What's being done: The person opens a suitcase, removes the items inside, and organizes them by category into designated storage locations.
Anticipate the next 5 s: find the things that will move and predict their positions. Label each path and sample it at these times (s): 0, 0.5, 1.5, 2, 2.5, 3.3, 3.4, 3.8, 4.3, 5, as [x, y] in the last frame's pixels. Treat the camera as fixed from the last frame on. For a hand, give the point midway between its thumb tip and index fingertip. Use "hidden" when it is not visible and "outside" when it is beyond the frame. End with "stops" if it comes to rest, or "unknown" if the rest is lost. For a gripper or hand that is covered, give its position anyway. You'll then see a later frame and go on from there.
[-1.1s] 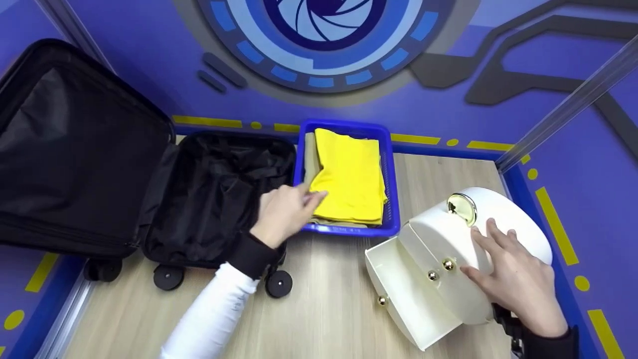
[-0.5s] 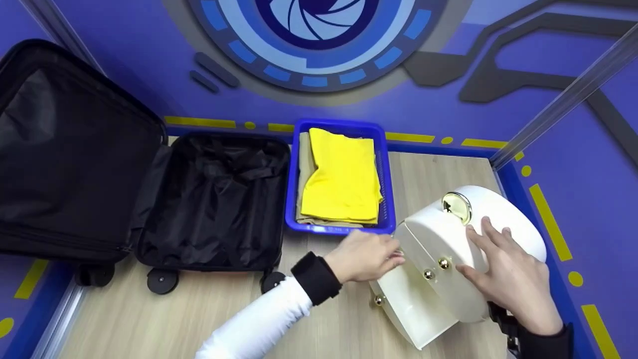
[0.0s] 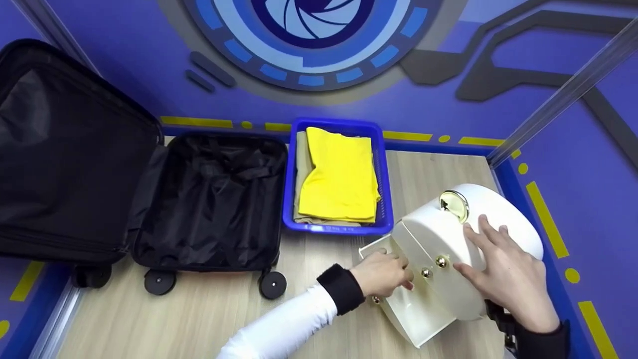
cream cosmetic box drawer with gold knob: [411, 307] [411, 307] [411, 307] [411, 307] [400, 292] [411, 286] [412, 285] [415, 283] [417, 282] [413, 279]
small cosmetic tube: [407, 284] [404, 299] hidden hidden hidden hidden hidden hidden hidden hidden
left hand: [404, 285] [400, 297] [402, 274] [374, 288] [384, 302] [403, 292] [403, 291] [407, 287] [410, 285] [366, 269]

